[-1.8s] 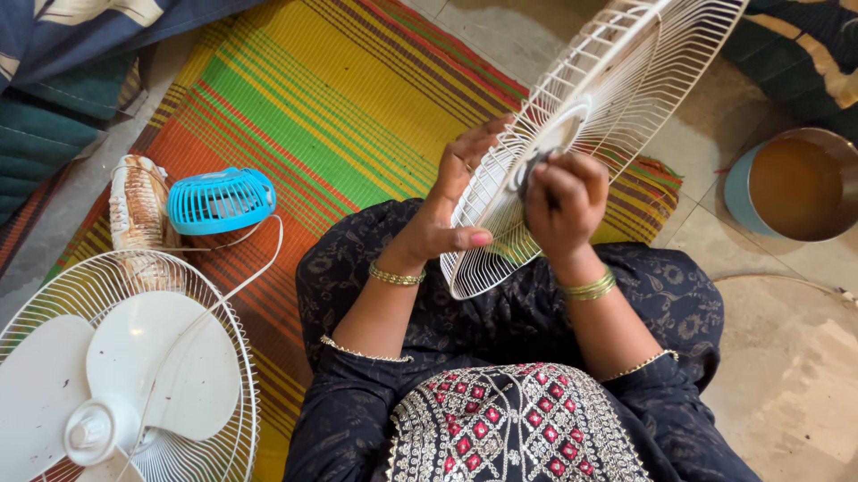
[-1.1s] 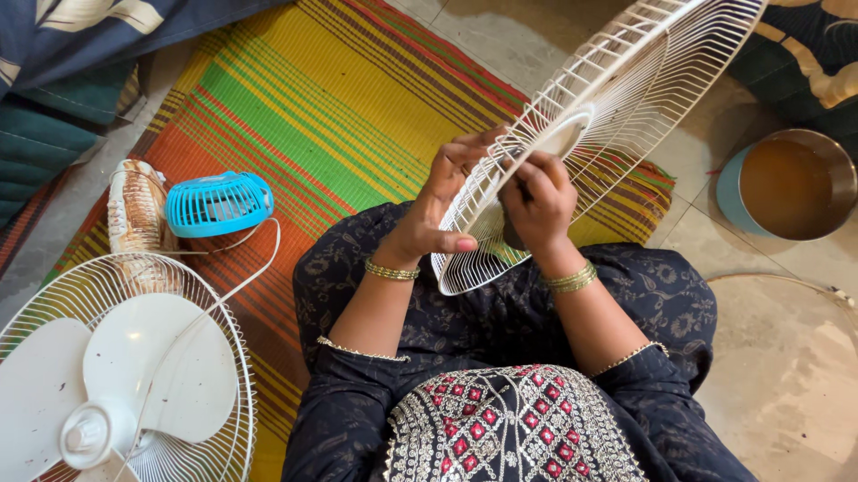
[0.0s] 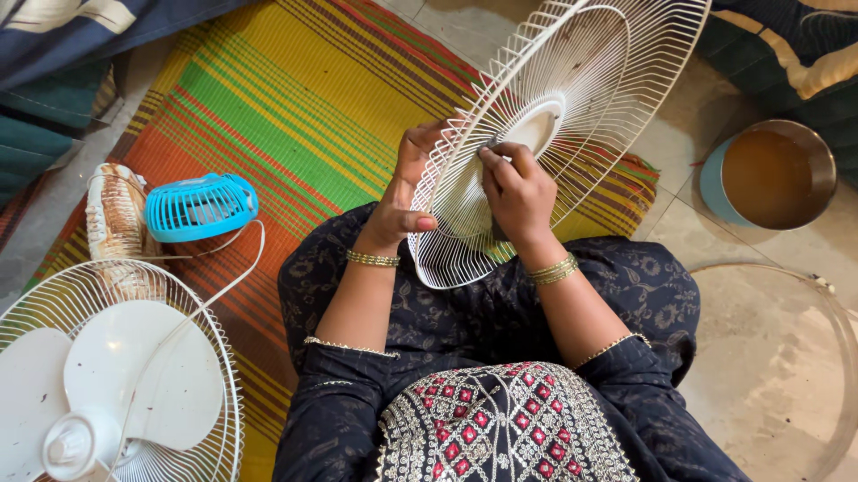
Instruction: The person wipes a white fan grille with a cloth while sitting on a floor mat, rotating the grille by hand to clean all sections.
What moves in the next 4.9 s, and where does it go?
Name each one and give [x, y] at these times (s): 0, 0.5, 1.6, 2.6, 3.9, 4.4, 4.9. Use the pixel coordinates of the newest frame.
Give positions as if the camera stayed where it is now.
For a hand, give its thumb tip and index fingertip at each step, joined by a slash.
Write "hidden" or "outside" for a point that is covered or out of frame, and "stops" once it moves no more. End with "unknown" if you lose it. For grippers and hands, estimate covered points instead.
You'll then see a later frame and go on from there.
white wire fan grille: [552, 123] [557, 121] [568, 127] [558, 127] [571, 133] [633, 171] [606, 161]
dark grey cloth: [497, 208] [498, 215] [494, 221] [504, 216] [516, 211] [559, 214] [548, 212]
left hand: [432, 221]/[450, 130] [443, 232]/[461, 132] [452, 245]/[468, 153] [417, 192]/[449, 172] [461, 163]/[480, 105] [505, 216]/[549, 181] [484, 203]/[530, 170]
right hand: [484, 163]/[482, 150] [489, 164]/[490, 152] [487, 174]/[495, 162] [493, 173]/[499, 163] [545, 154]/[549, 147] [597, 159]/[612, 156] [556, 155]/[568, 155]

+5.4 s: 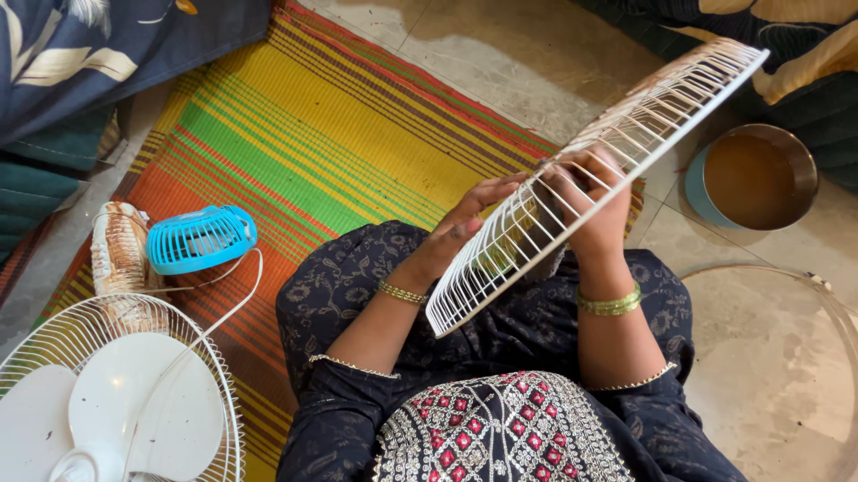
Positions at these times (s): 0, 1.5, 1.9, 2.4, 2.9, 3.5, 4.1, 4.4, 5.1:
white wire fan grille: [590, 174] [593, 175] [564, 166] [582, 183] [513, 167] [463, 147] [444, 153] [446, 151] [467, 168]
dark grey cloth: [550, 221] [551, 212] [523, 212] [546, 200] [505, 213] [481, 245] [460, 273] [465, 261] [455, 237]
left hand: [478, 218]/[521, 188] [478, 224]/[518, 193] [462, 211]/[497, 180] [493, 253]/[513, 196] [458, 230]/[468, 178] [413, 193]/[429, 146] [396, 205]/[423, 185] [401, 212]/[412, 185] [380, 201]/[373, 141]
right hand: [549, 171]/[557, 169] [553, 167]/[561, 163] [522, 162]/[533, 154] [574, 159]/[560, 157] [494, 174]/[489, 160] [458, 204]/[447, 196] [448, 267]/[435, 228] [448, 254]/[444, 212] [447, 225]/[459, 182]

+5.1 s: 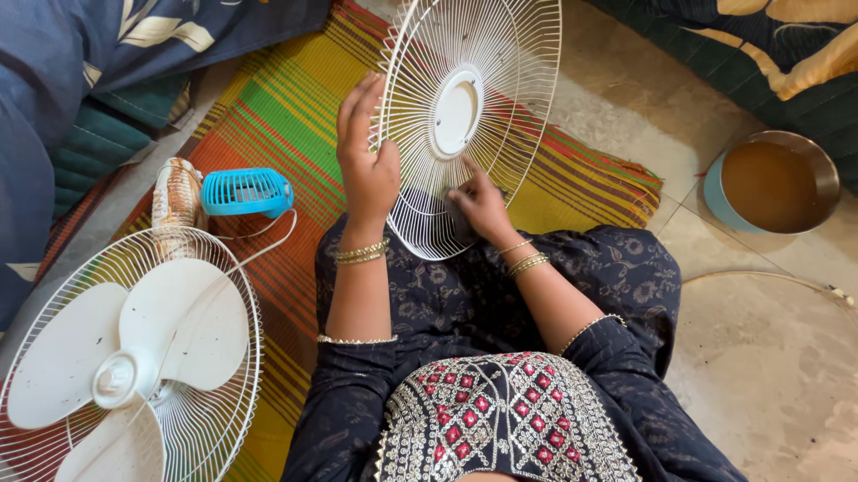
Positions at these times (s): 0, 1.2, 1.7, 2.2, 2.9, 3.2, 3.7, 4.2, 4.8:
white wire fan grille: [463, 112] [501, 109] [507, 110] stops
dark grey cloth: [457, 209] [500, 176] [485, 187] stops
left hand: [385, 137]/[382, 74] [390, 143]/[405, 131] [410, 141]/[419, 137] [423, 143]/[434, 127] [420, 142]/[428, 128] [418, 141]/[427, 126] [409, 141]/[432, 134] [406, 147]/[430, 121] [408, 150]/[433, 119]
right hand: [451, 196]/[466, 157] [511, 150]/[513, 146] [486, 164]/[487, 164] [479, 168]/[479, 170] stops

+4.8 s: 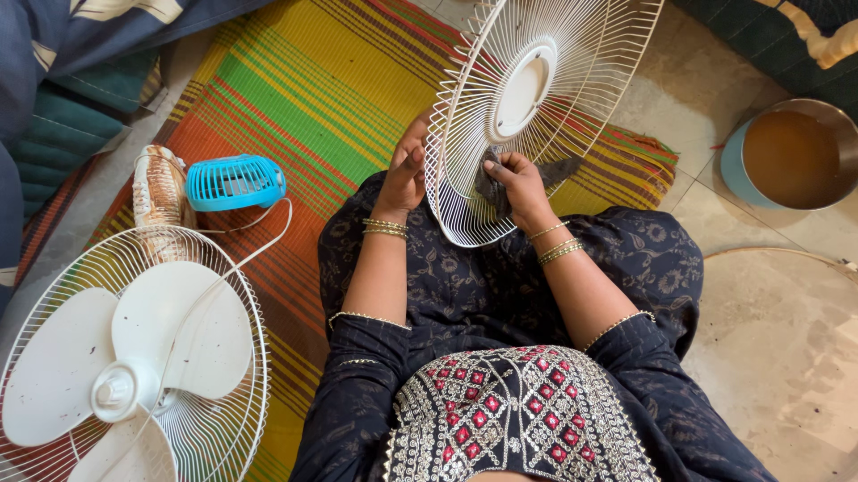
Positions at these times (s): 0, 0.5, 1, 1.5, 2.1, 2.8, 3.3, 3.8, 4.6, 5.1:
white wire fan grille: [530, 94] [528, 93] [526, 93] [530, 95] [508, 92] [499, 95] [495, 97] [498, 97] [492, 98] [486, 99]
left hand: [417, 150]/[442, 109] [415, 153]/[437, 112] [418, 152]/[446, 114] [396, 100]/[442, 110] [333, 105]/[401, 40] [404, 110]/[420, 64] [396, 109]/[418, 91] [397, 111]/[417, 69] [386, 129]/[407, 70] [383, 129]/[402, 70]
right hand: [489, 163]/[489, 164] [489, 164]/[491, 164] [487, 163]/[489, 163] [486, 165]/[488, 167] [482, 174]/[487, 177] [478, 177]/[484, 178] [476, 179]/[480, 182] stops

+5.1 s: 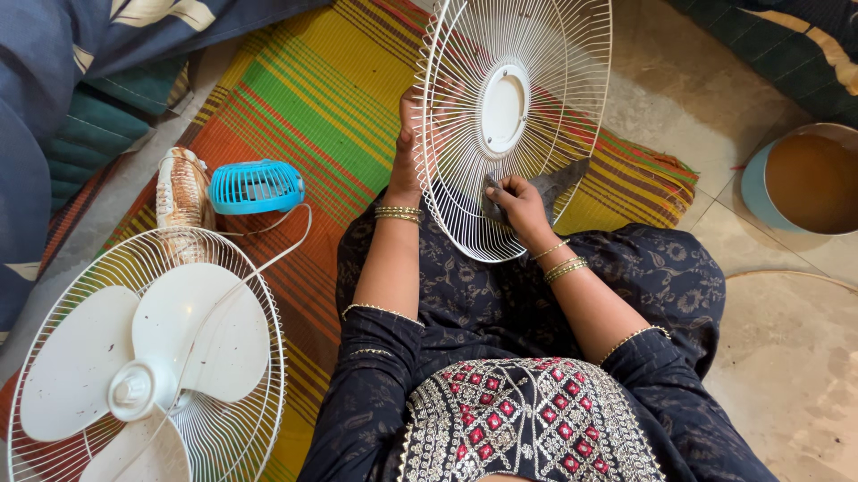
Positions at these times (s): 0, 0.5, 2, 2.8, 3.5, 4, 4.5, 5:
white wire fan grille: [509, 108] [512, 110] [519, 106] [526, 108] [526, 109] [524, 109] [535, 104] [536, 92]
dark grey cloth: [505, 198] [507, 198] [510, 197] [523, 191] [524, 192] [524, 193] [515, 184] [523, 139]
left hand: [410, 133]/[430, 78] [414, 137]/[424, 81] [432, 125]/[446, 78] [447, 134]/[459, 102] [451, 138]/[462, 111] [453, 141]/[462, 116] [458, 156]/[465, 134] [464, 163]/[471, 142]
right hand: [490, 191]/[495, 194] [491, 191]/[495, 193] [489, 192]/[494, 195] [486, 193]/[491, 195] [487, 193]/[492, 196] [486, 193]/[492, 196] [513, 170]/[516, 172] [521, 111]/[526, 106]

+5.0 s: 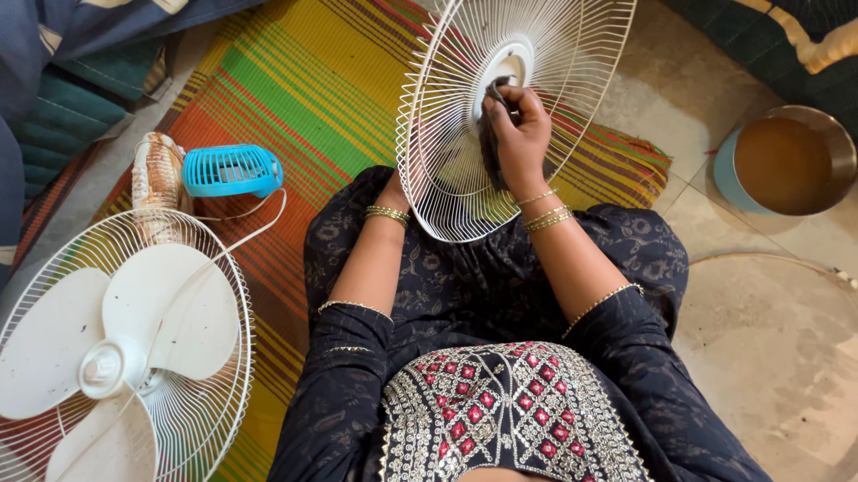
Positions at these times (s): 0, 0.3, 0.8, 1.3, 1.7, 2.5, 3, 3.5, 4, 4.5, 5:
white wire fan grille: [509, 83] [522, 82] [529, 90] [526, 85] [530, 96] [524, 86] [524, 91] [528, 94] [534, 87] [537, 80] [540, 80]
dark grey cloth: [493, 131] [494, 123] [475, 130] [473, 162] [466, 159] [466, 158] [456, 150] [463, 147] stops
left hand: [438, 154]/[446, 133] [438, 155]/[444, 135] [452, 156]/[462, 135] [455, 156]/[466, 136] [454, 154]/[464, 130] [454, 153]/[463, 132] [453, 149]/[464, 135] [456, 152]/[467, 138] [451, 133]/[472, 105] [456, 129]/[474, 104] [460, 128]/[472, 102]
right hand: [491, 102]/[496, 97] [481, 118]/[489, 108] [455, 137]/[461, 109] [478, 130]/[476, 102] [442, 174]/[434, 153] [461, 143]/[456, 118] [451, 158]/[442, 138] [450, 165]/[444, 143] [473, 136]/[465, 113] [472, 125]/[467, 103] [465, 129]/[464, 99]

